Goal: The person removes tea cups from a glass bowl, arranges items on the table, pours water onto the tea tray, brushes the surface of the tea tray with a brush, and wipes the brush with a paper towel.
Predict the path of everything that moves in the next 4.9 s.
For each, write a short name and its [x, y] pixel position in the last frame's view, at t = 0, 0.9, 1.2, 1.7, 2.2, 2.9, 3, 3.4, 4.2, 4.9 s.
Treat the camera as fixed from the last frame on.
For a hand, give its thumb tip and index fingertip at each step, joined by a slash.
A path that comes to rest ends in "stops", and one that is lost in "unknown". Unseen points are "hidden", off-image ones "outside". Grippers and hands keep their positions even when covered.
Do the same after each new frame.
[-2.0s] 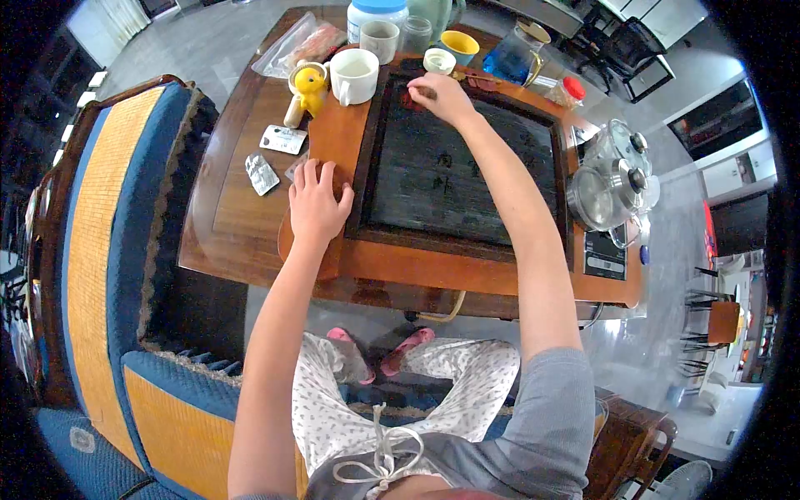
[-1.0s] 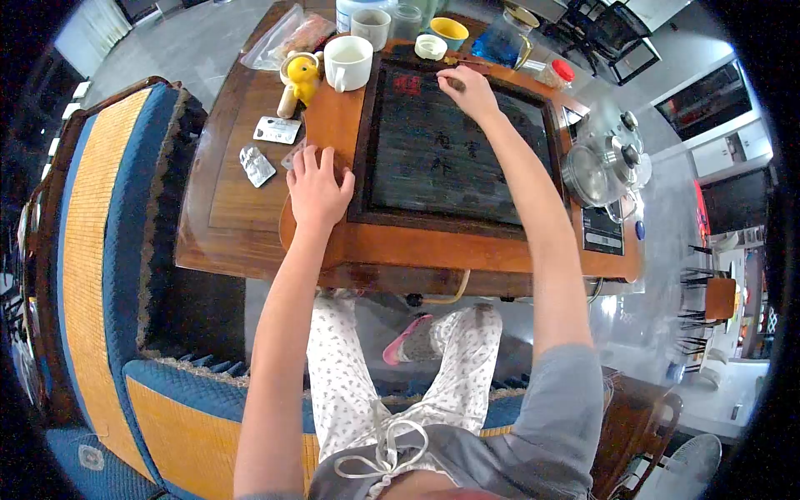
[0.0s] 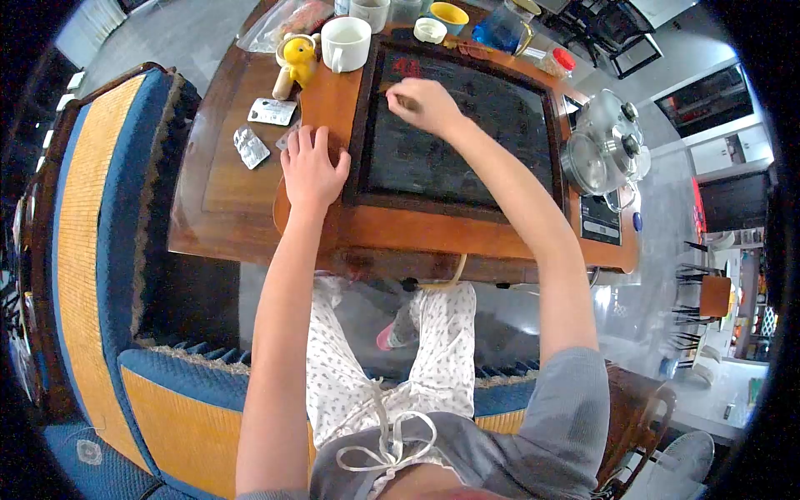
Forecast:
flat tea brush with dark wooden handle: [401, 99] [416, 112] [409, 187] [401, 181] [462, 196] [482, 176] [514, 188] [558, 186] [578, 211] [587, 212]
right hand: [389, 102]/[393, 100] [402, 113]/[408, 113] [407, 194]/[409, 192] [402, 191]/[395, 185] [474, 210]/[465, 205] [495, 177]/[485, 175] [525, 189]/[515, 186] [567, 189]/[558, 184] [588, 207]/[580, 208] [597, 205]/[589, 207]

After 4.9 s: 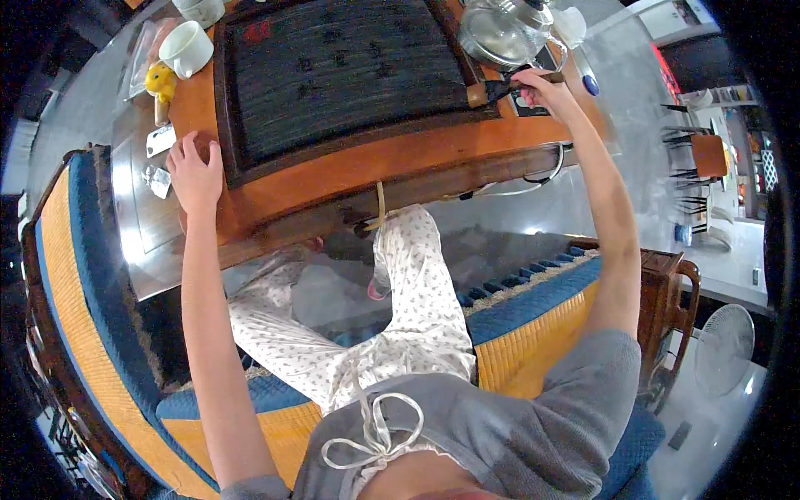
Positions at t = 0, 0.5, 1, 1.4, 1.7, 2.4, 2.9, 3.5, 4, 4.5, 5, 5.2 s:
flat tea brush with dark wooden handle: [511, 86] [405, 58] [510, 76] [359, 43] [314, 63] [490, 69] outside outside outside outside outside outside
right hand: [519, 75]/[512, 80] [415, 45]/[407, 51] [512, 67]/[508, 74] [360, 28]/[362, 35] [305, 54]/[316, 56] [491, 55]/[494, 62] outside outside outside outside outside outside

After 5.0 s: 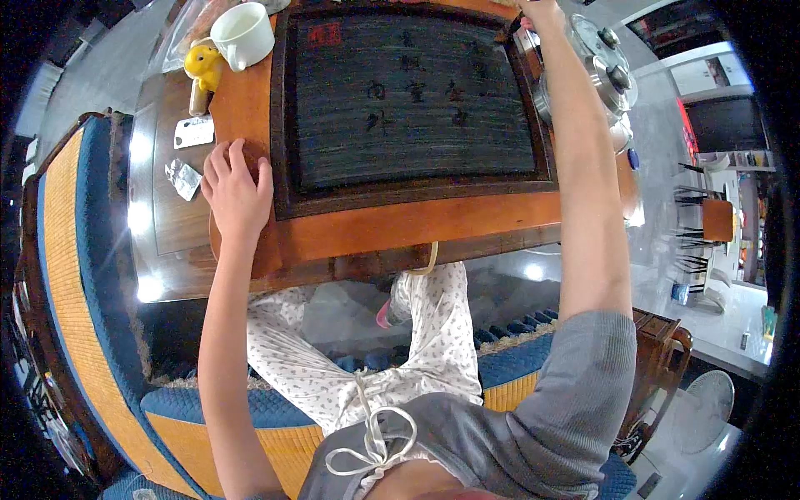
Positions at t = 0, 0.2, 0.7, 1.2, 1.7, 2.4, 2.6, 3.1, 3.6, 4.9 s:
flat tea brush with dark wooden handle: [516, 22] [520, 9] [522, 50] [543, 67] [532, 63] [542, 111] [558, 161] [465, 49] [547, 146] [413, 71]
right hand: outside/[533, 8] outside/[540, 3] [516, 41]/[519, 52] [527, 61]/[529, 66] [521, 55]/[520, 62] [536, 103]/[535, 107] [560, 154]/[557, 161] [469, 38]/[464, 44] [553, 145]/[548, 139] [416, 50]/[415, 61]

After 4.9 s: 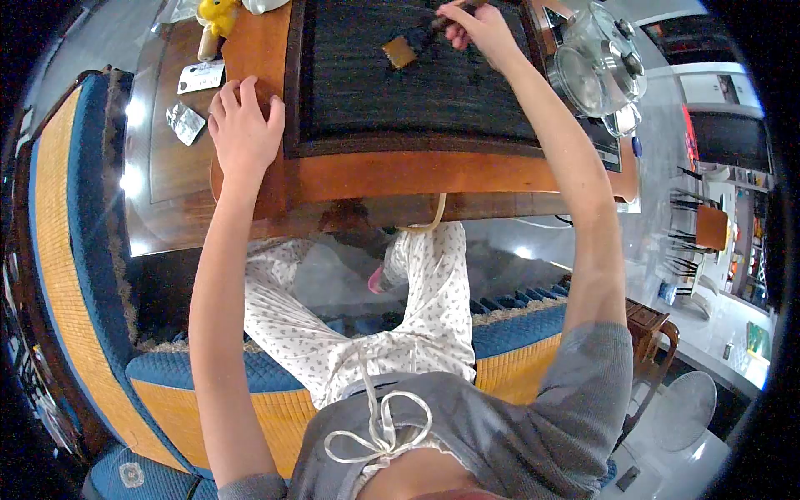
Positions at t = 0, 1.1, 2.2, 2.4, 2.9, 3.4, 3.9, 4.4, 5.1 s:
flat tea brush with dark wooden handle: [436, 26] [406, 43] outside outside outside [522, 18] [545, 92] [501, 67] [533, 98]
left hand: [273, 98]/[251, 78] [273, 98]/[251, 77] [273, 96]/[249, 77] [271, 98]/[249, 79] [311, 119]/[319, 85] [320, 129]/[329, 105] [319, 125]/[326, 82] [295, 100]/[278, 70] [293, 101]/[280, 76]
right hand: [443, 7]/[439, 18] [414, 31]/[407, 35] outside outside outside [530, 11]/[524, 12] [553, 83]/[548, 86] [514, 59]/[504, 58] [548, 93]/[541, 93]

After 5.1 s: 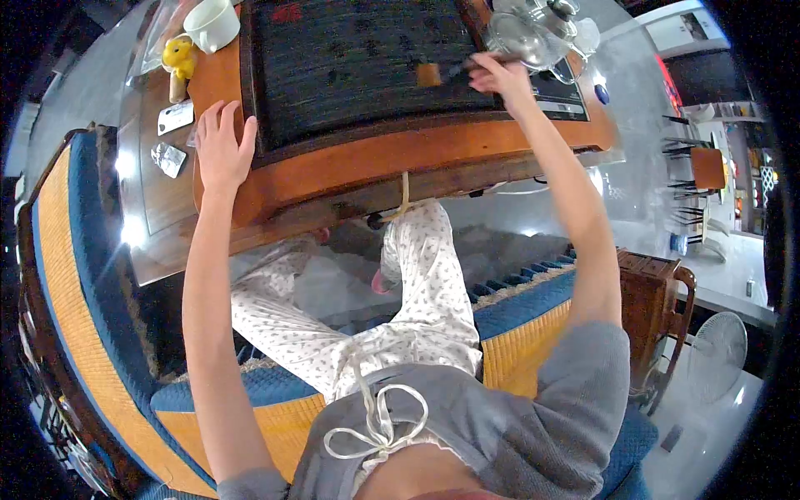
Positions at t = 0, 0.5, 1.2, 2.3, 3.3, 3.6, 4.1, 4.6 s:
flat tea brush with dark wooden handle: [468, 65] [452, 42] [518, 80] [529, 96] [498, 53] [521, 63] outside [540, 76]
right hand: [478, 55]/[475, 59] [461, 28]/[457, 30] [524, 73]/[523, 78] [534, 88]/[535, 96] [504, 47]/[506, 55] [527, 55]/[530, 63] outside [536, 64]/[535, 71]

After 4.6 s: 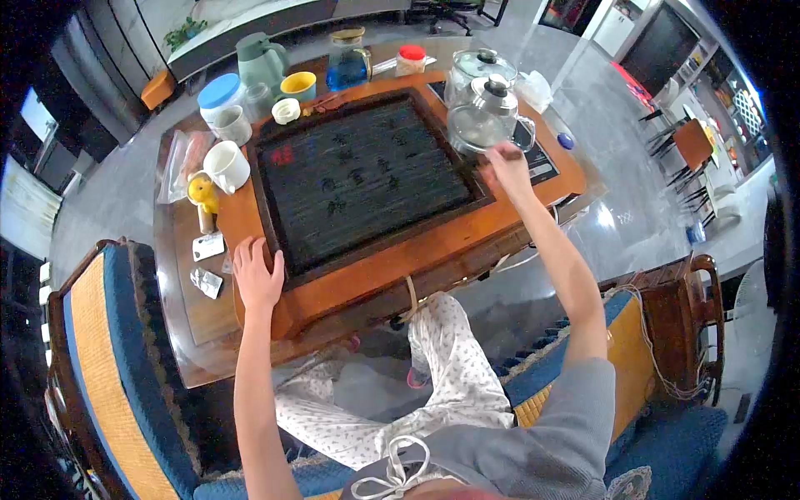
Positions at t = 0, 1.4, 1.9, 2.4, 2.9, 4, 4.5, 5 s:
flat tea brush with dark wooden handle: [494, 160] [495, 190] [396, 114] [486, 180] [376, 114] [332, 103] [270, 157] [324, 249]
right hand: [487, 150]/[488, 157] [491, 178]/[487, 184] [399, 106]/[398, 111] [483, 168]/[480, 175] [365, 114]/[370, 113] [325, 102]/[340, 107] [260, 164]/[270, 159] [312, 254]/[315, 251]

